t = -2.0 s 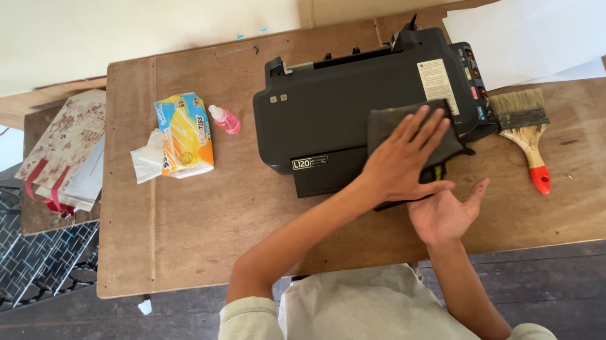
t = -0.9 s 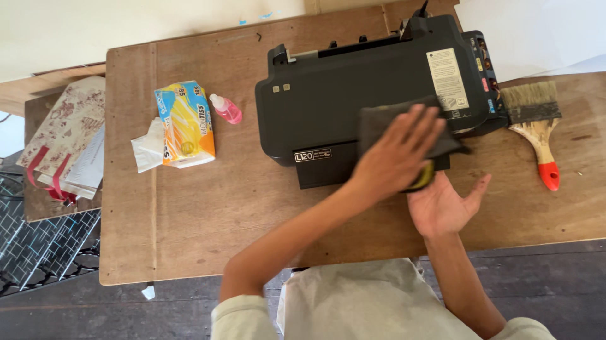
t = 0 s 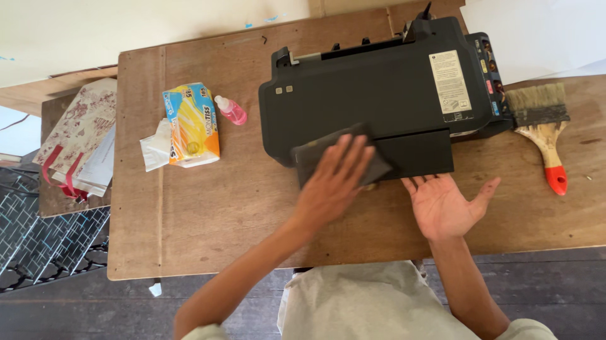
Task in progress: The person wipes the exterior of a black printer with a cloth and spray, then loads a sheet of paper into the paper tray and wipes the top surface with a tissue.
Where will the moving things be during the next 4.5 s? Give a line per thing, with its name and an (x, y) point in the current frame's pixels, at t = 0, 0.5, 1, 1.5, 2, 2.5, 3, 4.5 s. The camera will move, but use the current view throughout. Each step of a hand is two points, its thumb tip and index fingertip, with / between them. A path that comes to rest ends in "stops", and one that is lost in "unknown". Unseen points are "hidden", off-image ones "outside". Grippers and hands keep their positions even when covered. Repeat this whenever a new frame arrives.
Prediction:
gray and yellow cloth: (341, 159) (406, 156) (317, 145) (328, 145) (433, 126) (312, 141) (445, 113) (358, 102)
left hand: (361, 188)/(366, 149) (412, 172)/(440, 143) (327, 161)/(350, 144) (347, 156)/(364, 140) (453, 135)/(476, 109) (339, 162)/(310, 113) (470, 127)/(466, 74) (382, 98)/(360, 51)
right hand: (501, 182)/(425, 149) (489, 171)/(429, 151) (481, 145)/(491, 135) (423, 145)/(478, 101) (494, 152)/(484, 103) (481, 148)/(484, 108) (496, 158)/(492, 116) (480, 151)/(493, 114)

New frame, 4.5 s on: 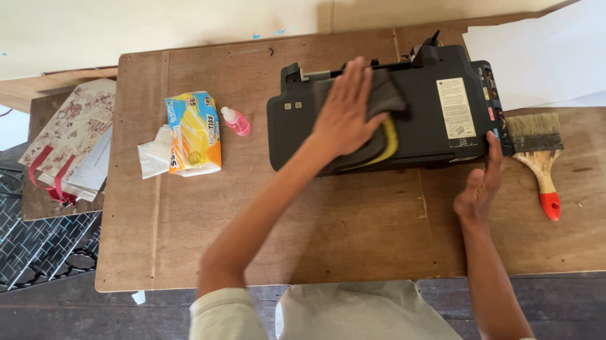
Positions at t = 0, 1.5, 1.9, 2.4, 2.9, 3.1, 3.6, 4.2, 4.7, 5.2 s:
gray and yellow cloth: (362, 115) (372, 119) (462, 125) (299, 145) (281, 149) (281, 143) (274, 140) (413, 191) (420, 190) (423, 188)
black printer: (383, 111) (383, 111) (383, 111) (383, 111) (379, 112) (379, 110) (374, 105) (347, 119) stops
stack of white paper: (542, 60) (542, 60) (542, 60) (542, 60) (542, 60) (542, 60) (542, 60) (542, 60) (542, 60) (544, 44)
left hand: (385, 113)/(365, 67) (406, 137)/(369, 84) (475, 148)/(474, 102) (302, 156)/(273, 127) (278, 150)/(265, 128) (277, 143)/(263, 119) (268, 137)/(263, 121) (389, 200)/(423, 178) (396, 204)/(431, 177) (402, 200)/(434, 175)
right hand: (479, 170)/(492, 135) (482, 175)/(497, 133) (486, 180)/(493, 135) (486, 155)/(503, 121) (482, 123)/(488, 103) (480, 123)/(488, 102) (473, 120)/(482, 98) (598, 98)/outside outside/(572, 110) outside/(570, 88)

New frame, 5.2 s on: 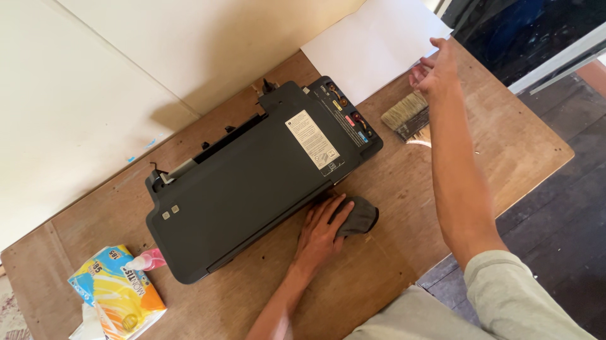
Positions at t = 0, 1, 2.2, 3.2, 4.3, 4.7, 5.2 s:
gray and yellow cloth: (350, 215) (350, 218) (342, 236) stops
stack of white paper: (374, 45) (380, 44) (301, 112) (257, 174) (262, 190) (256, 203) (211, 195)
left hand: (341, 234)/(351, 202) (349, 235)/(348, 197) (189, 189)/(246, 155) (245, 213)/(213, 194) (231, 204)/(175, 197) (221, 207)/(224, 197) (169, 207)/(179, 195)
right hand: (435, 38)/(420, 58) (423, 50)/(399, 75) (376, 62)/(368, 33) (309, 140)/(307, 119) (300, 157)/(293, 140) (288, 166)/(288, 142) (270, 155)/(281, 128)

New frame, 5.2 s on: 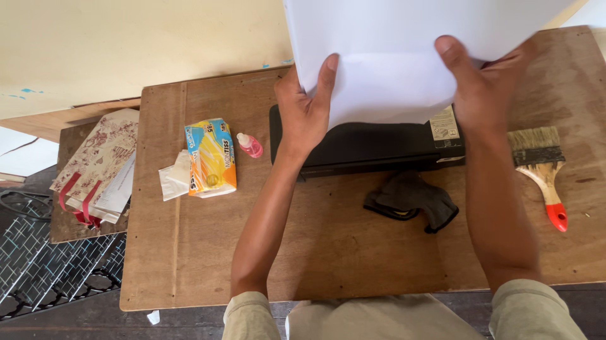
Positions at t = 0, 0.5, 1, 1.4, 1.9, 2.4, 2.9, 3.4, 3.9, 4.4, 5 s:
stack of white paper: (398, 45) (375, 57) (371, 48) (363, 30) (365, 31) (371, 30) (364, 35) (367, 34) (360, 37) (353, 35) (349, 35)
left hand: (334, 64)/(337, 65) (323, 85)/(319, 71) (322, 83)/(314, 67) (312, 44)/(299, 16) (319, 35)/(311, 2) (324, 33)/(321, 11) (319, 67)/(319, 52) (313, 79)/(314, 65) (319, 53)/(314, 40) (310, 6)/(306, 20) (306, 0)/(304, 6)
right hand: (444, 48)/(457, 37) (425, 61)/(422, 60) (403, 58)/(407, 54) (412, 1)/(416, 15) outside (423, 1)/outside (421, 3)/(419, 4) (417, 10)/(415, 4) (420, 6)/(415, 10) outside/(406, 6) (371, 152)/(389, 105)

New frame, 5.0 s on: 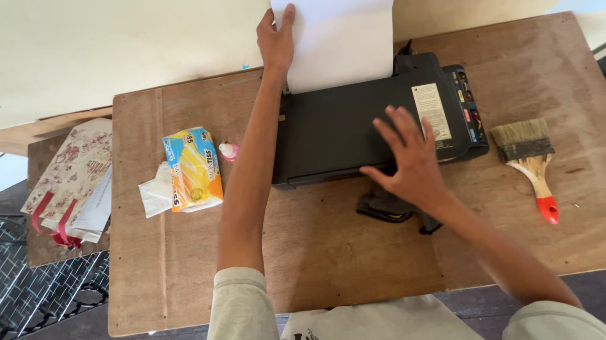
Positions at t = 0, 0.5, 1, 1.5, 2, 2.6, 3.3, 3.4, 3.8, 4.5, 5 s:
black printer: (369, 123) (372, 116) (370, 111) (367, 104) (368, 103) (362, 105) stops
stack of white paper: (338, 40) (343, 36) (339, 31) (339, 26) (332, 38) stops
white tissue: (157, 193) (157, 193) (157, 193) (157, 193) (157, 193) (157, 193) (157, 193) (157, 193) (162, 187) (198, 189) (306, 163)
left hand: (291, 6)/(289, 11) outside/(297, 1) outside outside (311, 58)/(272, 40) (311, 134)/(275, 109) (165, 197)/(151, 184) (174, 196)/(156, 186) (170, 192)/(153, 189) (195, 195)/(182, 173) (276, 159)/(273, 128)
right hand: (365, 166)/(382, 118) (358, 166)/(369, 128) (358, 159)/(370, 120) (353, 152)/(366, 114) (355, 150)/(367, 107) (396, 129)/(412, 90) (329, 157)/(333, 123) (312, 168)/(311, 135) (292, 183)/(284, 157) (267, 203)/(259, 157) (342, 173)/(342, 166)

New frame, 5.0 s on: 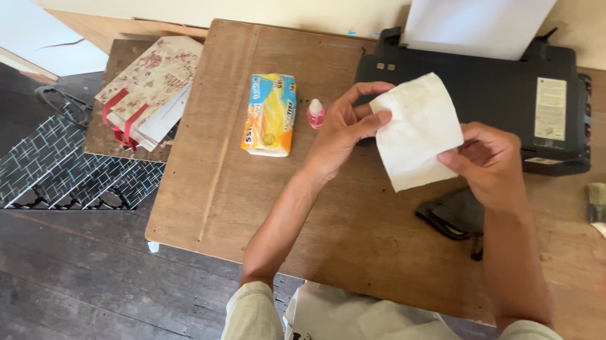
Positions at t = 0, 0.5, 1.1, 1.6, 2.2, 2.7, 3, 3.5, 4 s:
white tissue: (417, 130) (468, 148) (413, 93) (494, 94) (376, 80) (492, 122) (402, 110) (483, 118) (463, 106)
left hand: (389, 115)/(390, 86) (454, 147)/(458, 123) (428, 137)/(431, 98) (508, 161)/(502, 88) (416, 124)/(376, 71) (497, 178)/(496, 114) (431, 153)/(408, 101) (481, 157)/(484, 99) (360, 112)/(359, 85)
right hand: (439, 156)/(443, 148) (489, 139)/(495, 134) (575, 97)/(570, 94) outside/(576, 83) outside/(573, 78) outside/(571, 78) outside/(566, 77) (559, 89)/(553, 75) (407, 138)/(449, 95)

